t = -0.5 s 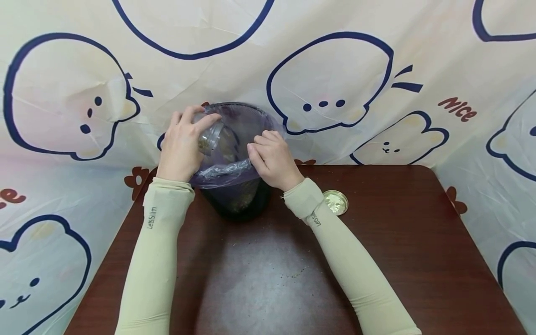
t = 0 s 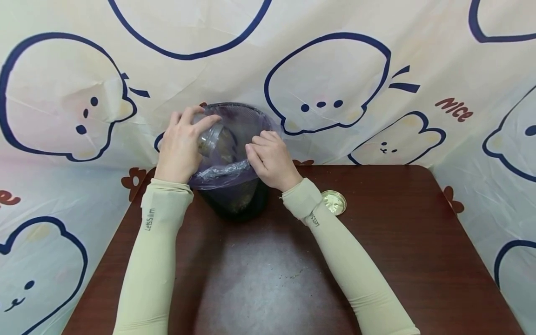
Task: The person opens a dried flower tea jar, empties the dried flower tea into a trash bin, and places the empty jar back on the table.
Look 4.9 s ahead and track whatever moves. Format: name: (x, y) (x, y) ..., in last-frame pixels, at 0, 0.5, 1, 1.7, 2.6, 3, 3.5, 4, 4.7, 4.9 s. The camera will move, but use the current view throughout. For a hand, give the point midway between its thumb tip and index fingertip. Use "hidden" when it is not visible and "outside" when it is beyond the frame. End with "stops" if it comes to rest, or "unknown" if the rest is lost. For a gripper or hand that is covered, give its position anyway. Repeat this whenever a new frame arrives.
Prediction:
clear plastic tea jar: (208, 135) (207, 135) (208, 133) (209, 132) (208, 131) (204, 130) (204, 127) (198, 120) (210, 127) (218, 129)
left hand: (204, 133) (203, 132) (205, 130) (204, 129) (204, 128) (200, 129) (202, 125) (198, 116) (213, 127) (219, 130)
right hand: (247, 155) (246, 155) (246, 154) (247, 154) (247, 154) (247, 155) (247, 155) (244, 154) (243, 148) (247, 143)

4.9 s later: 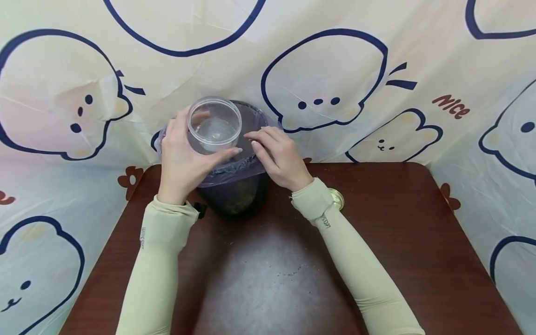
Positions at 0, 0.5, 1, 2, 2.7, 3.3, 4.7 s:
clear plastic tea jar: (214, 127) (239, 135) (266, 149) (297, 187) (292, 205) (292, 210) (291, 214)
left hand: (215, 128) (238, 135) (258, 149) (288, 188) (284, 206) (284, 212) (283, 213)
right hand: (244, 141) (252, 132) (270, 142) (299, 185) (291, 205) (289, 212) (289, 216)

